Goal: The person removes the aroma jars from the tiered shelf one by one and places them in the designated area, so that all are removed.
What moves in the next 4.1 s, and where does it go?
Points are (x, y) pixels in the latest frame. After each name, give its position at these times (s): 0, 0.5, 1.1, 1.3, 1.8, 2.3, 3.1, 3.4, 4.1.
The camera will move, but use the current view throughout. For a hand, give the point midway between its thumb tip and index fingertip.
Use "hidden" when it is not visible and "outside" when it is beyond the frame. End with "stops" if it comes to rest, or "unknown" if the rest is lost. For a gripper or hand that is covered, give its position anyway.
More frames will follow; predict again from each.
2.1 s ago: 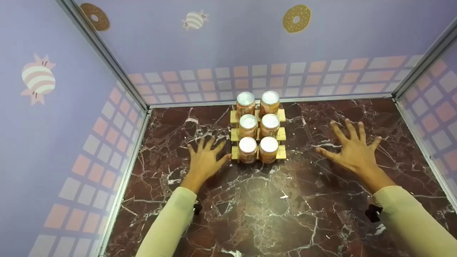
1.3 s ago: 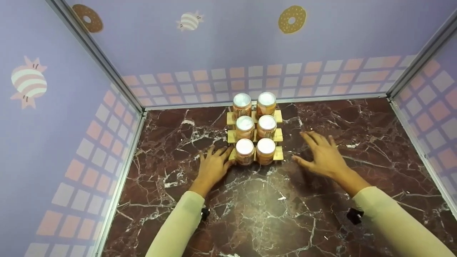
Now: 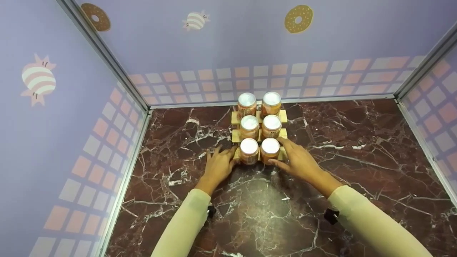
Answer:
orange jar with white lid: (270, 151) (270, 150) (271, 151) (273, 150) (283, 148) (296, 145) (305, 140) stops
right hand: (271, 147) (268, 146) (270, 146) (272, 147) (283, 145) (297, 141) (305, 136) stops

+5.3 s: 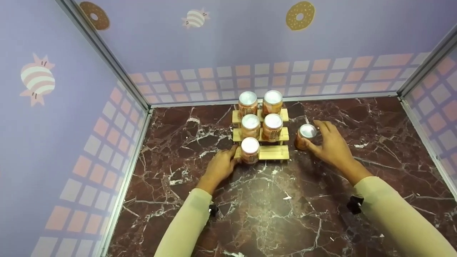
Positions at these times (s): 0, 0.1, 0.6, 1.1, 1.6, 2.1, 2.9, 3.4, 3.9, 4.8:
right hand: (306, 128) (304, 128) (291, 133) (279, 140) (263, 146) (253, 147) (248, 146) (248, 146) (248, 146) (252, 146)

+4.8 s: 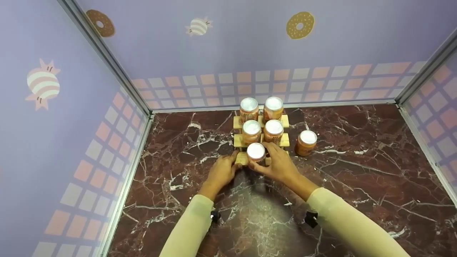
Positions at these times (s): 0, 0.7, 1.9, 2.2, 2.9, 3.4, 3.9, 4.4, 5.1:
orange jar with white lid: (256, 155) (265, 156) (303, 154) (311, 156) (328, 150) (329, 145) (327, 143) stops
right hand: (253, 152) (260, 151) (298, 151) (308, 152) (323, 145) (325, 139) (324, 136) stops

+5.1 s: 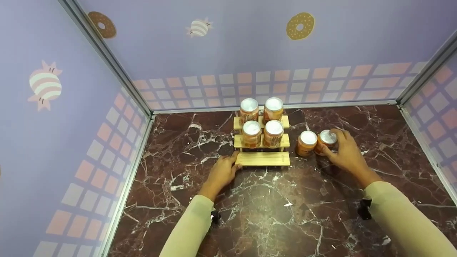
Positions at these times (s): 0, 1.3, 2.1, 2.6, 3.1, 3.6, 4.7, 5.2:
orange jar with white lid: (273, 133) (273, 133) (273, 133) (273, 133) (273, 133) (273, 133) (285, 136) (291, 140)
right hand: (324, 136) (292, 132) (273, 133) (270, 132) (270, 131) (270, 131) (282, 135) (288, 140)

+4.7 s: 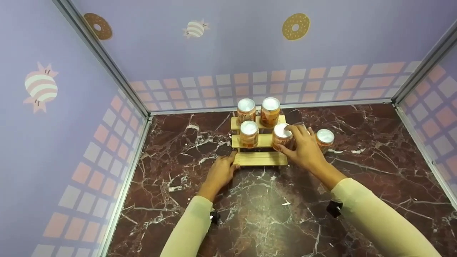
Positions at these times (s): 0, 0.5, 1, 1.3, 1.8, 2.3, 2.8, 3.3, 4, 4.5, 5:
orange jar with white lid: (282, 136) (289, 140) (297, 144) (301, 148) (306, 155) (306, 158) stops
right hand: (279, 135) (285, 139) (294, 144) (298, 148) (304, 155) (304, 158) stops

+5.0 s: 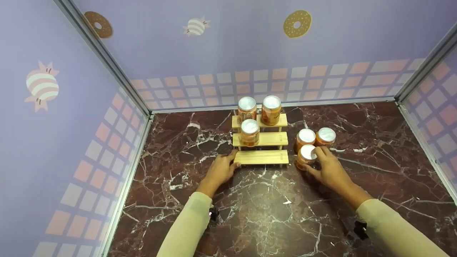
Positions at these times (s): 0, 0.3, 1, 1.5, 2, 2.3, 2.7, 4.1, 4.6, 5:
right hand: (305, 158) (305, 158) (307, 151) (297, 143) (283, 139) (275, 140) (268, 138) (253, 133) (249, 132) (248, 132)

